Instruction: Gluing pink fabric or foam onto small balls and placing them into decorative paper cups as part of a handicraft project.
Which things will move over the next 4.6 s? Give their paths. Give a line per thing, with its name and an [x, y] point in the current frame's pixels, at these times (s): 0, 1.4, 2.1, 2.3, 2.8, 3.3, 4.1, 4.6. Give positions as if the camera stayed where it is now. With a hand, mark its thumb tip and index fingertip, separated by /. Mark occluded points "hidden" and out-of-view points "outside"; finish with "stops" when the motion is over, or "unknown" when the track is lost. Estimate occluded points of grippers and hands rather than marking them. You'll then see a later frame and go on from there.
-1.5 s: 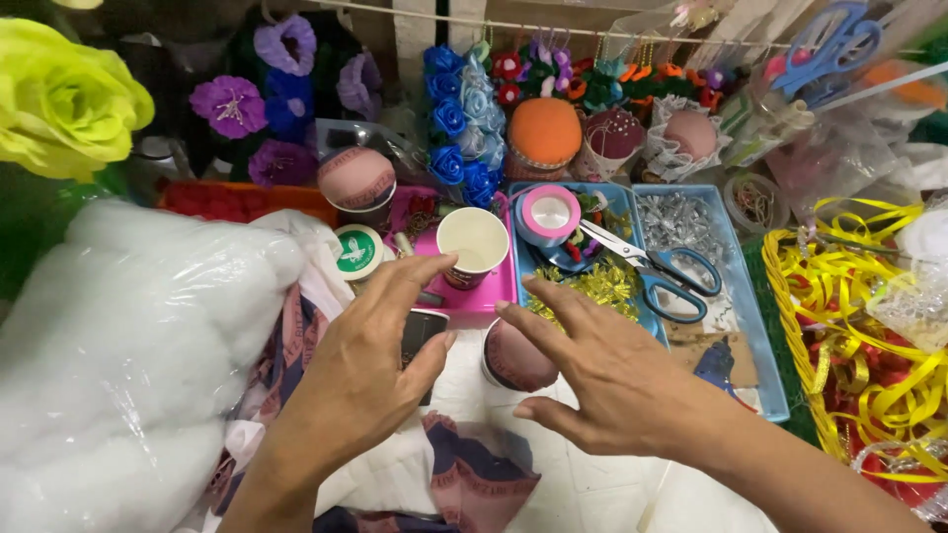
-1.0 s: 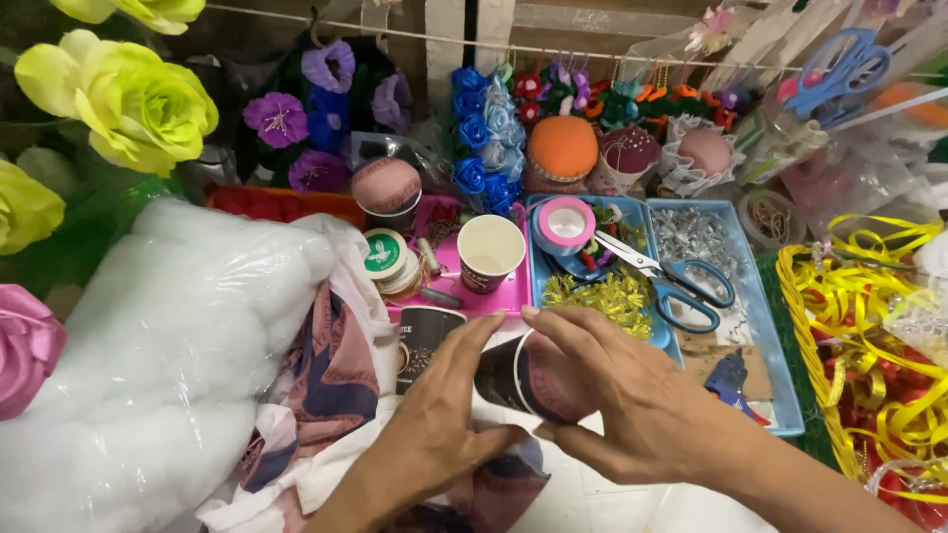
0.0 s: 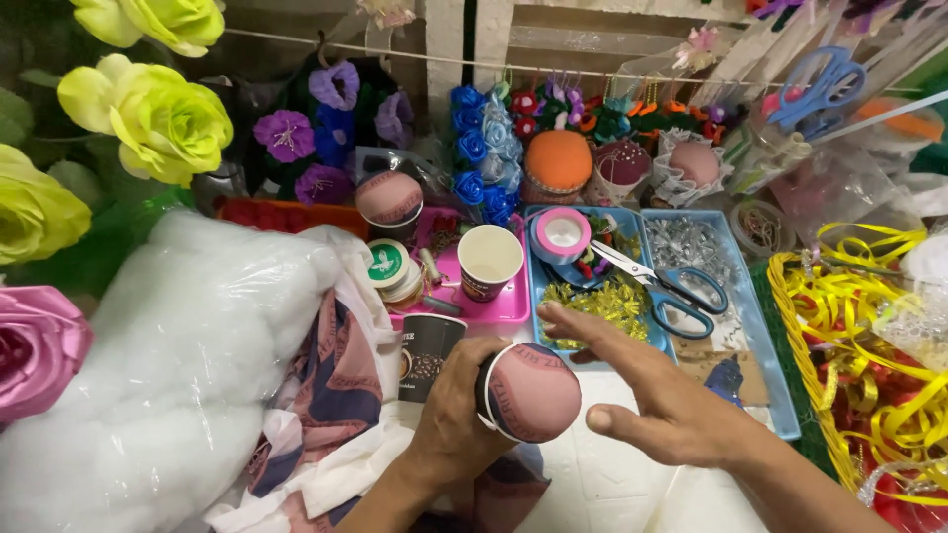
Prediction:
black paper cup with pink fabric ball: [526, 394] [546, 372] [605, 243] [559, 223] [447, 230] [440, 231] [463, 231] [463, 231]
empty black paper cup: [489, 261] [489, 261] [495, 253] [454, 243] [499, 369] [530, 354] [505, 358] [539, 383]
empty black paper cup: [428, 355] [428, 355] [428, 355] [428, 355] [428, 355] [428, 355] [428, 355] [445, 345]
left hand: [539, 416]/[505, 348] [572, 412]/[546, 321] [513, 279]/[483, 210] [488, 266]/[439, 195] [525, 407]/[496, 317] [544, 385]/[520, 310] [414, 410]/[395, 370] [473, 365]/[424, 299]
right hand: [590, 413]/[548, 308] [553, 369]/[515, 324] [602, 262]/[605, 176] [549, 238]/[566, 171] [438, 244]/[461, 207] [427, 240]/[451, 209] [483, 397]/[469, 305] [531, 421]/[515, 343]

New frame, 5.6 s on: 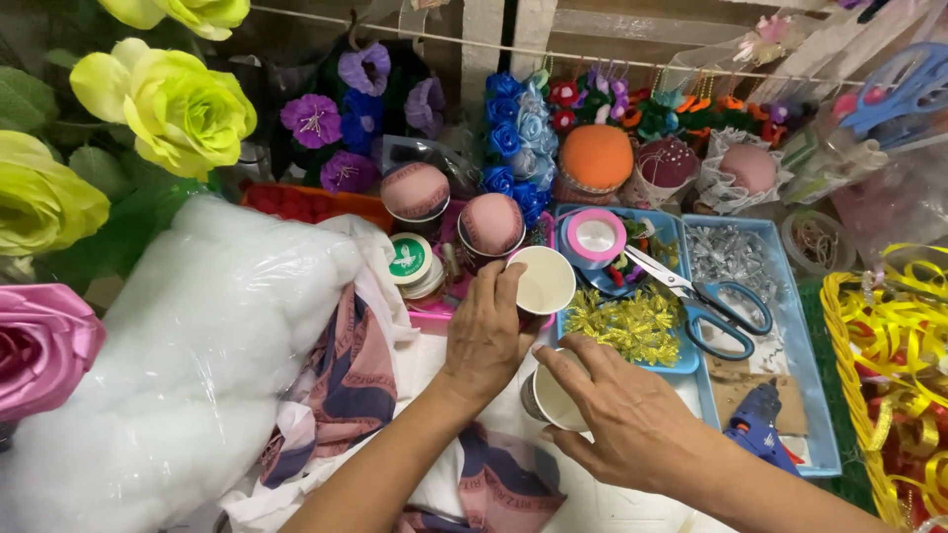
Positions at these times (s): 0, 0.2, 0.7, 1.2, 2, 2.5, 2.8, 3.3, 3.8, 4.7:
black paper cup with pink fabric ball: [490, 231] [490, 231] [480, 228] [455, 228] [867, 189] [805, 216] [797, 215] [700, 195] [605, 137] [594, 150]
left hand: [540, 316]/[519, 264] [522, 332]/[512, 261] [431, 230]/[383, 163] [439, 236]/[401, 160] [439, 224]/[404, 163] [441, 221]/[403, 163] [441, 229]/[399, 158] [441, 229]/[399, 158] [441, 226]/[399, 158] [517, 201]/[527, 163]
right hand: [544, 433]/[538, 349] [527, 425]/[523, 341] [460, 283]/[484, 220] [451, 256]/[476, 208] [876, 176]/[938, 154] [795, 209]/[865, 194] [788, 215]/[854, 180] [687, 202]/[732, 153] [598, 143]/[635, 96] [583, 166]/[613, 108]

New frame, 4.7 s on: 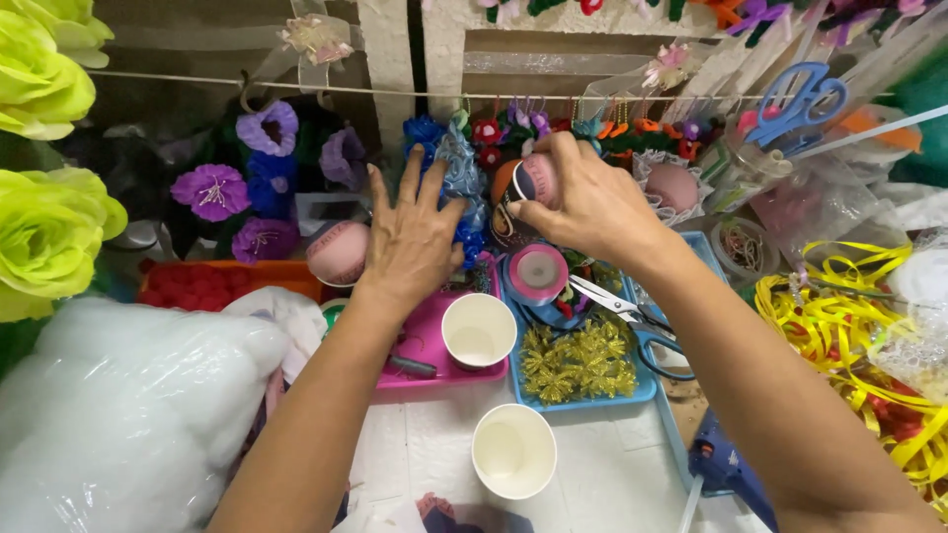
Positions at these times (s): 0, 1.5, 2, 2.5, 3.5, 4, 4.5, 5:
black paper cup with pink fabric ball: [526, 190] [503, 219] [507, 222] [507, 222] [507, 222] [507, 222] [496, 217] [498, 217]
left hand: [457, 247]/[461, 208] [396, 271]/[378, 192] [373, 277]/[339, 209] [398, 295]/[415, 295] [409, 335]/[425, 310] [430, 499]/[434, 461] [412, 475]/[418, 450] [411, 463]/[415, 442]
right hand: [516, 212]/[537, 150] [513, 245]/[506, 153] [573, 277]/[557, 196] [521, 328]/[508, 279] [688, 441]/[651, 371] [507, 358]/[493, 308] [481, 229]/[496, 174] [481, 230]/[500, 168]

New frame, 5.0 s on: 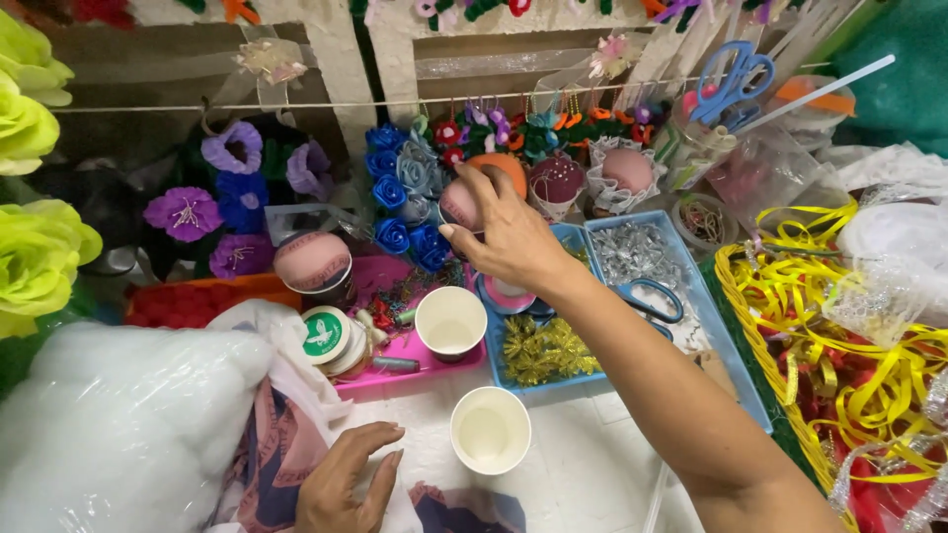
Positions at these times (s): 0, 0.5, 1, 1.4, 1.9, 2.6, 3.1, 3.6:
empty black paper cup: [450, 323] [450, 323] [450, 323] [450, 323] [450, 323] [450, 323] [455, 318] [403, 297]
left hand: [397, 452]/[400, 432] [392, 453]/[400, 433] [397, 452]/[405, 438] [328, 440]/[329, 426] [279, 443]/[275, 427] [317, 435]/[315, 422] [471, 348]/[439, 281] [421, 320]/[384, 263]
right hand: [445, 227]/[459, 167] [644, 288]/[623, 217] [769, 426]/[735, 364] [721, 430]/[694, 361] [698, 441]/[672, 375] [509, 516]/[482, 418] [487, 476]/[466, 402] [494, 457]/[475, 376]

